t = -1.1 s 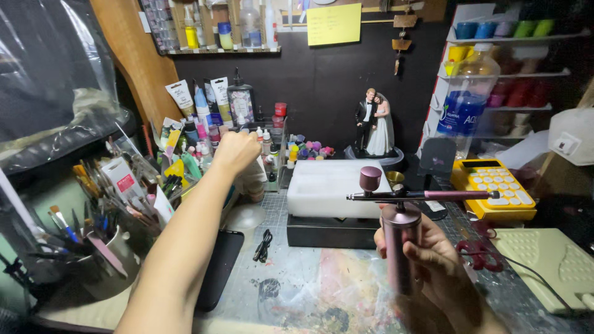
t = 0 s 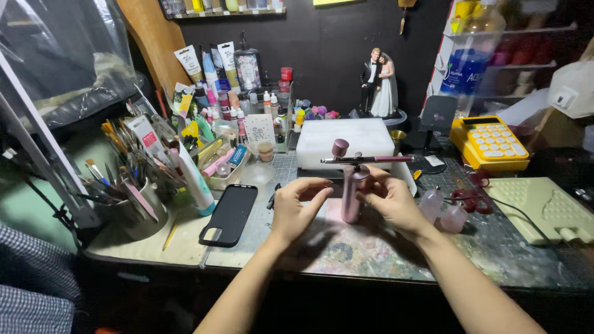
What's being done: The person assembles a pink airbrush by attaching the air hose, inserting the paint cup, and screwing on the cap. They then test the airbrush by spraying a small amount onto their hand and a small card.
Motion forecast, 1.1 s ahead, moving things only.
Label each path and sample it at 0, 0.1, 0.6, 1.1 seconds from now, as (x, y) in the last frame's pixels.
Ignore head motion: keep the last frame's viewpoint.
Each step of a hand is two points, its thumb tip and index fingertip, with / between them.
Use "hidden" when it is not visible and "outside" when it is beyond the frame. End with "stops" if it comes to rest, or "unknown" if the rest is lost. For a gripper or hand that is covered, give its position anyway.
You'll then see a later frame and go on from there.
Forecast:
left hand: (328, 191)/(326, 182) (327, 192)/(327, 184) (324, 202)/(326, 197) (323, 207)/(326, 204)
right hand: (361, 193)/(355, 170) (362, 195)/(357, 172) (375, 218)/(386, 183) (401, 227)/(397, 219)

